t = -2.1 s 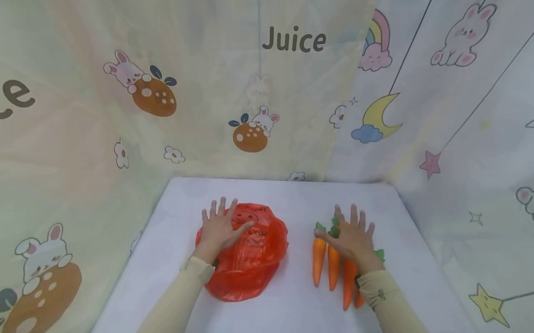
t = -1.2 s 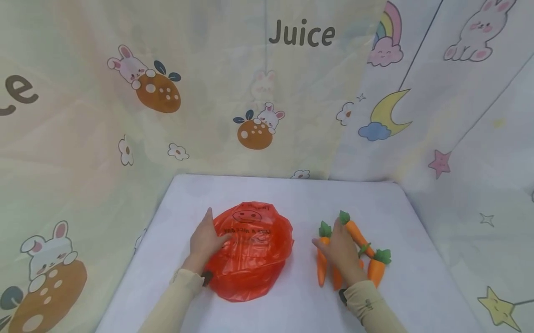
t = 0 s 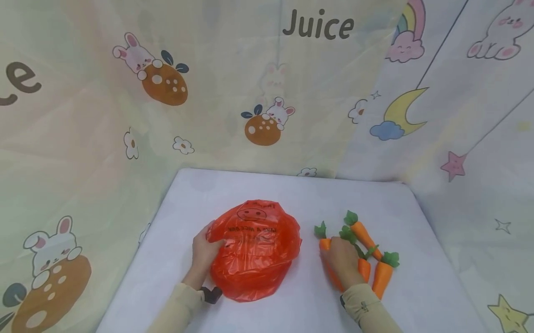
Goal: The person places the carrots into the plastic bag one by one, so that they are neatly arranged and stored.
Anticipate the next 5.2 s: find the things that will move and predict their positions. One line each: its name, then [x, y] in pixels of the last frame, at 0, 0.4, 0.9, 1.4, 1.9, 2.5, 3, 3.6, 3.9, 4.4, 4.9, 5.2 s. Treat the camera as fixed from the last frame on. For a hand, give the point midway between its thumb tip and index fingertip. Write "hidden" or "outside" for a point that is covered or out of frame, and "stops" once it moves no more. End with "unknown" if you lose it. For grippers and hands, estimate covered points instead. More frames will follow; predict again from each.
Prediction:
orange toy carrot: [326, 257] [325, 258] [301, 241] [255, 229] [245, 240] [240, 246] [239, 246] [232, 244] stops
right hand: [331, 254] [327, 248] [299, 228] [257, 215] [250, 228] [244, 236] [243, 236] [243, 237] [260, 225] [329, 218] [349, 247] [350, 254]

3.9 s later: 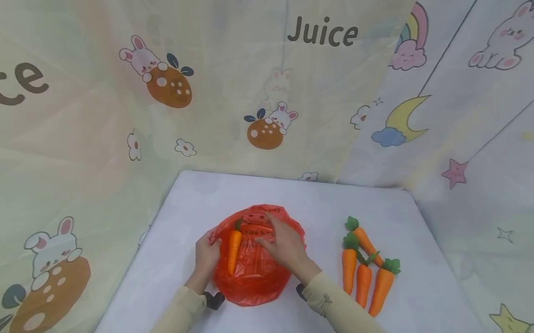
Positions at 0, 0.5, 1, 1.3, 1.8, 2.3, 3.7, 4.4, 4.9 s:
orange toy carrot: [349, 267] [349, 267] [349, 267] [349, 267] [349, 268] [346, 267] [314, 255] [268, 245] [255, 234]
right hand: [262, 229] [332, 222] [351, 253] [352, 260] [348, 263] [351, 260] [311, 243] [268, 232] [261, 224]

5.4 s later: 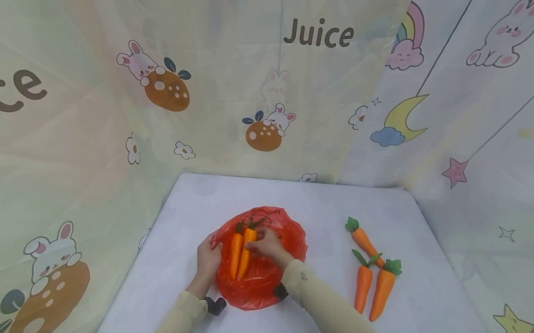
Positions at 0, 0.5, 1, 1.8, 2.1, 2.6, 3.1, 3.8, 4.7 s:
right hand: [251, 239] [251, 242] [250, 241] [256, 235] [268, 228] [323, 215] [356, 218] [366, 236] [368, 242]

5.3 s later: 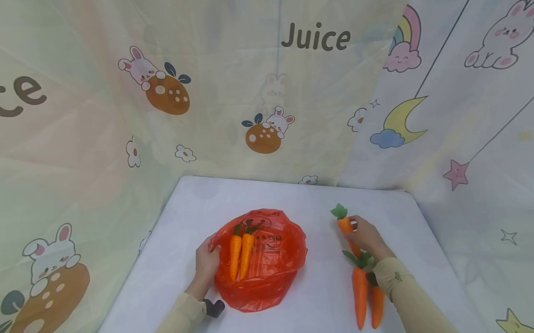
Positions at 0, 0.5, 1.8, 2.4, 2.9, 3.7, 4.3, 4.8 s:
orange toy carrot: [349, 233] [338, 230] [269, 237] [261, 243] [260, 248] stops
right hand: [351, 229] [341, 225] [272, 225] [265, 231] [263, 240] [264, 241] [274, 226] [313, 222]

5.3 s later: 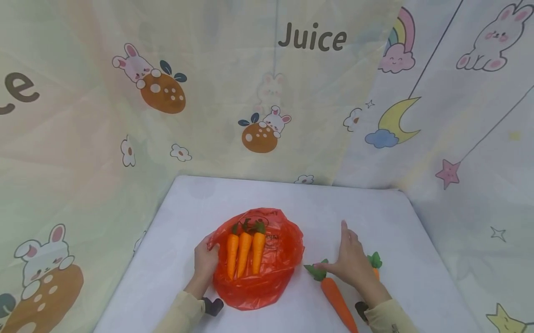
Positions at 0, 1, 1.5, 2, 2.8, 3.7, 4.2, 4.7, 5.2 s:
orange toy carrot: [335, 298] [336, 299] [335, 299] [323, 304] [275, 312] [252, 242] [264, 242] [269, 247] [268, 249]
right hand: [331, 245] [334, 290] [331, 297] [321, 300] [273, 308] [255, 231] [268, 230] [272, 240] [272, 245]

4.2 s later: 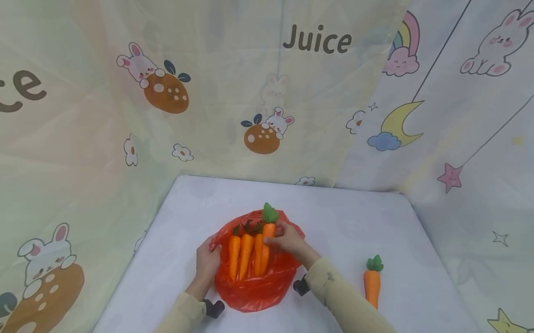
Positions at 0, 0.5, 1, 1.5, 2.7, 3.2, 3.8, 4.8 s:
orange toy carrot: [371, 289] [371, 289] [371, 289] [371, 289] [371, 289] [371, 289] [373, 294] [349, 288]
right hand: [270, 232] [274, 241] [274, 246] [269, 246] [353, 229] [378, 253] [380, 278] [349, 275]

